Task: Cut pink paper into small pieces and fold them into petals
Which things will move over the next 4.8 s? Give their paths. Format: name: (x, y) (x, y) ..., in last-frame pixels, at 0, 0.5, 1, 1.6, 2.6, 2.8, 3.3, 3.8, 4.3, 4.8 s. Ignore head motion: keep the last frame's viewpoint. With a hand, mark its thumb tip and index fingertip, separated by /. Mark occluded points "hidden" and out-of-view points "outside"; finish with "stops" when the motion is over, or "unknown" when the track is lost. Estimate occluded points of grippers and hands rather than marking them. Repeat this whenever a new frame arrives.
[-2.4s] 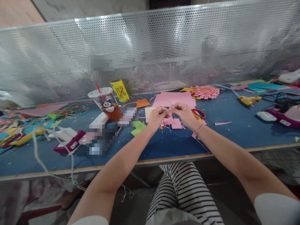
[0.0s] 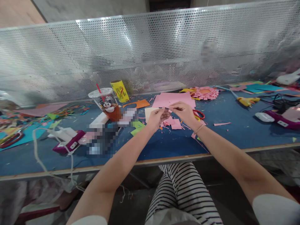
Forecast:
small pink paper piece: (168, 110) (162, 109) (161, 109) (160, 109) (164, 111) (164, 112) (164, 112) (165, 113) (169, 114) (170, 113)
scissors with red and yellow handles: (197, 115) (197, 115) (188, 113) (184, 105) (173, 114) (174, 114) (173, 114) (173, 114) (181, 103) (181, 104)
left hand: (166, 108)/(168, 112) (164, 110)/(162, 110) (162, 109)/(160, 108) (162, 110)/(160, 108) (163, 109)/(162, 110) (162, 109)/(162, 110) (162, 108)/(161, 109) (165, 110)/(164, 111) (170, 116)/(170, 117) (170, 115)/(170, 118)
right hand: (172, 109)/(169, 108) (179, 106)/(177, 104) (187, 114)/(192, 112) (181, 108)/(187, 107) (171, 119)/(173, 119) (169, 118)/(174, 120) (168, 116)/(176, 122) (169, 114)/(177, 122) (171, 113)/(177, 111) (171, 113)/(176, 109)

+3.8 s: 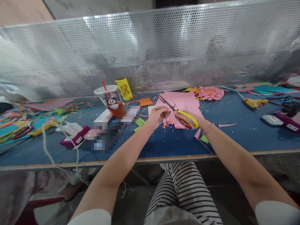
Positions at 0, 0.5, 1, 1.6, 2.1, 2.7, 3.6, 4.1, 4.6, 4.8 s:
scissors with red and yellow handles: (178, 113) (186, 102) (187, 103) (187, 101) (188, 102) (187, 103) (181, 109) (181, 109) (189, 102) (189, 102)
left hand: (169, 109)/(168, 110) (173, 115)/(173, 116) (174, 114)/(174, 117) (173, 112)/(172, 117) (174, 113)/(174, 117) (175, 112)/(175, 115) (175, 113)/(173, 111) (174, 111)/(173, 112) stops
right hand: (173, 112)/(180, 121) (175, 112)/(181, 110) (175, 112)/(181, 108) (177, 107)/(181, 107) (176, 110)/(181, 107) (175, 109)/(181, 107) (180, 114)/(180, 108) (179, 114)/(179, 109) (175, 108)/(182, 105) (175, 108)/(182, 106)

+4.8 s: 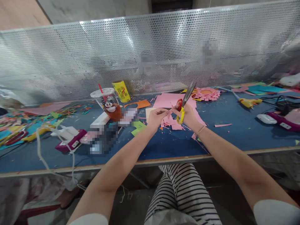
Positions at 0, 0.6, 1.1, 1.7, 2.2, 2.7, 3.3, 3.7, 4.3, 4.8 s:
small pink paper piece: (170, 112) (169, 111) (168, 112) (162, 110) (166, 113) stops
scissors with red and yellow handles: (184, 104) (184, 108) (183, 104) (181, 103) (196, 113) stops
left hand: (169, 112)/(169, 113) (167, 112)/(164, 109) (167, 111)/(165, 108) (164, 108)/(161, 107) (166, 114)/(167, 114) (169, 114)/(167, 112) stops
right hand: (171, 110)/(178, 107) (171, 112)/(177, 109) (170, 112)/(176, 109) (177, 110)/(181, 108) (176, 110)/(173, 103) (170, 113)/(169, 113) (172, 113)/(170, 113) (170, 112)/(168, 113) stops

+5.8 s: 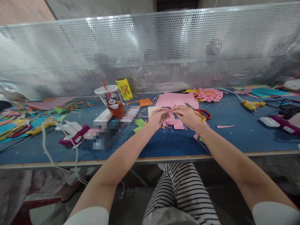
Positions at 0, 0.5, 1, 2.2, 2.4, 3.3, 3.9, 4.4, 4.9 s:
right hand: (176, 112)/(170, 114) (172, 111)/(173, 112) (174, 112)/(172, 112) (175, 108)/(177, 109) (175, 108)/(177, 109) (175, 107)/(178, 108) (173, 110)/(175, 104) (175, 110)/(172, 110) (175, 110)/(171, 108)

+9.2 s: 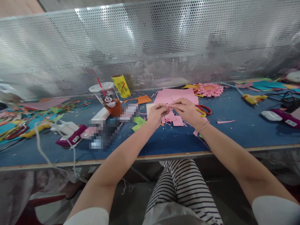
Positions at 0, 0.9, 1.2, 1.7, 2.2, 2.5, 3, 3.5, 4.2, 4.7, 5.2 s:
right hand: (174, 108)/(169, 108) (174, 103)/(173, 102) (172, 105)/(172, 109) (172, 105)/(173, 110) (174, 103)/(173, 109) (175, 105)/(173, 101) (175, 105)/(172, 104) (174, 105)/(173, 104) stops

